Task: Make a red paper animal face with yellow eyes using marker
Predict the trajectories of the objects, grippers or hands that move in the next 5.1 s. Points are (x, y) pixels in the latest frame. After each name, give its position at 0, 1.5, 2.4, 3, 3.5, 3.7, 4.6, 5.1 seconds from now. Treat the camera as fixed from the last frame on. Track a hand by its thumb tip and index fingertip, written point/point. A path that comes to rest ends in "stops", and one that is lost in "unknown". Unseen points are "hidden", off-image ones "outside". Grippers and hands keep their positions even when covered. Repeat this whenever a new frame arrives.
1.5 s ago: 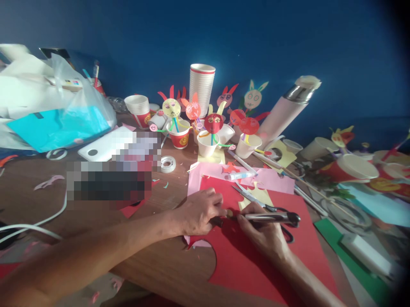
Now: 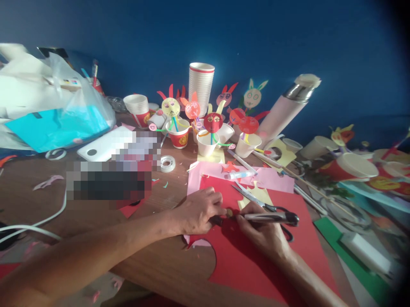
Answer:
silver and black marker: (267, 218) (266, 216) (314, 237) (322, 244) (281, 217) (274, 211) (263, 213) (266, 212)
left hand: (220, 219)/(226, 217) (218, 218)/(225, 217) (213, 216)/(228, 215) (213, 212)/(222, 216) (212, 223)/(230, 220) stops
right hand: (238, 214)/(242, 222) (237, 212)/(240, 219) (271, 216)/(272, 209) (276, 214)/(282, 210) (251, 207)/(247, 204) (247, 206)/(245, 205) (237, 209)/(241, 218) (239, 209)/(245, 217)

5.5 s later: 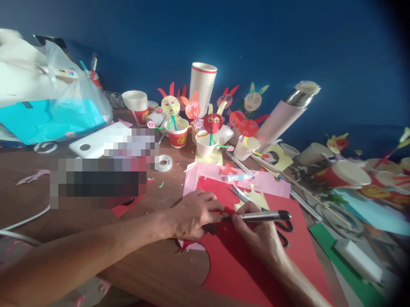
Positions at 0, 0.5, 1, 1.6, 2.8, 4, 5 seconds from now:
silver and black marker: (259, 217) (260, 217) (260, 218) (260, 218) (262, 227) (260, 223) (266, 222)

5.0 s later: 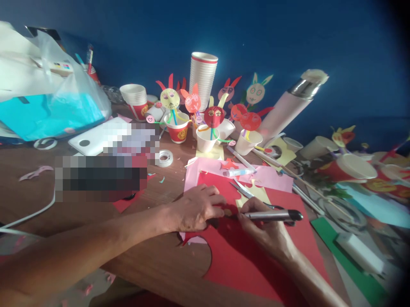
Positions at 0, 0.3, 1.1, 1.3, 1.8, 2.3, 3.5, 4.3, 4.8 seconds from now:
silver and black marker: (269, 216) (268, 215) (280, 240) (262, 238) (263, 220) stops
black marker cap: (212, 223) (212, 222) (201, 199) (200, 201) (188, 161) (188, 157) (200, 167) (198, 167) (194, 167)
small yellow paper circle: (227, 212) (228, 212) (213, 199) stops
small yellow paper circle: hidden hidden (218, 195) (217, 196) (216, 198) (215, 200) hidden (211, 190) (216, 183)
left hand: (209, 219)/(224, 216) (210, 218)/(224, 217) (208, 196)/(214, 199) (203, 198)/(207, 202) (202, 168)/(207, 170) (205, 156)/(197, 164) (206, 163)/(204, 170) (203, 166)/(204, 168) (201, 171)/(206, 163)
right hand: (241, 213)/(244, 220) (242, 213)/(246, 220) (250, 206)/(235, 196) (242, 204)/(228, 195) (242, 198)/(232, 197) (213, 206)/(214, 198) (213, 191)/(210, 198) (220, 184)/(217, 191) (235, 168)/(227, 167)

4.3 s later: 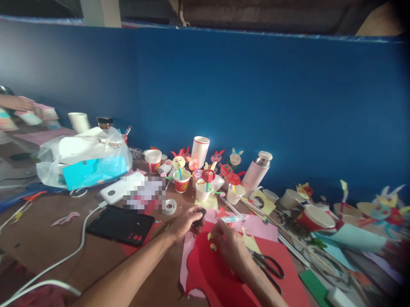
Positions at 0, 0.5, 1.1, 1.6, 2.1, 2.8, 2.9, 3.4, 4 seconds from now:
small yellow paper circle: (209, 236) (213, 229) (218, 222) (218, 222) (217, 230) (214, 228) stops
white glue stick: (231, 219) (231, 219) (231, 219) (231, 219) (231, 219) (231, 219) (231, 219) (229, 217) (213, 235)
left hand: (203, 214)/(204, 216) (201, 218)/(205, 212) (199, 241)/(196, 245) (190, 257)/(193, 252) (204, 229)/(209, 222) (203, 218)/(203, 219) (203, 217)/(202, 218) (207, 232)/(210, 229) (215, 231)/(215, 231)
right hand: (216, 231)/(214, 238) (226, 216)/(221, 216) (222, 219)/(219, 222) (223, 220)/(219, 224) (222, 228)/(217, 233) (234, 221)/(228, 219) (244, 217)/(239, 216) (233, 217)/(228, 214) (215, 239)/(214, 235)

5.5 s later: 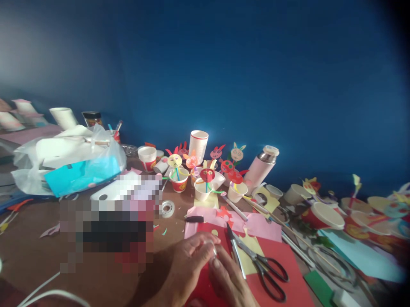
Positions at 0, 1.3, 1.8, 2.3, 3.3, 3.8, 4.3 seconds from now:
white glue stick: (213, 251) (212, 256) (215, 255) (214, 255) (236, 252) (213, 248) (206, 252)
left hand: (212, 239)/(216, 240) (211, 244)/(208, 252) (212, 244)/(209, 254) (211, 244)/(207, 254) (213, 271)/(215, 255) (202, 300)/(199, 295) (202, 294)/(198, 294)

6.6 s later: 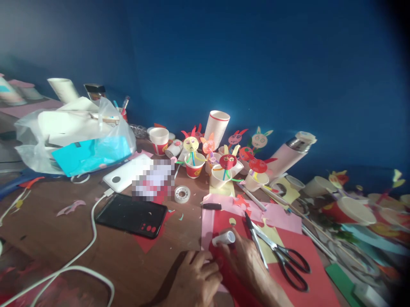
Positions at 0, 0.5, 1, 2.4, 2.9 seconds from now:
white glue stick: hidden (224, 240) hidden (221, 240) (251, 229)

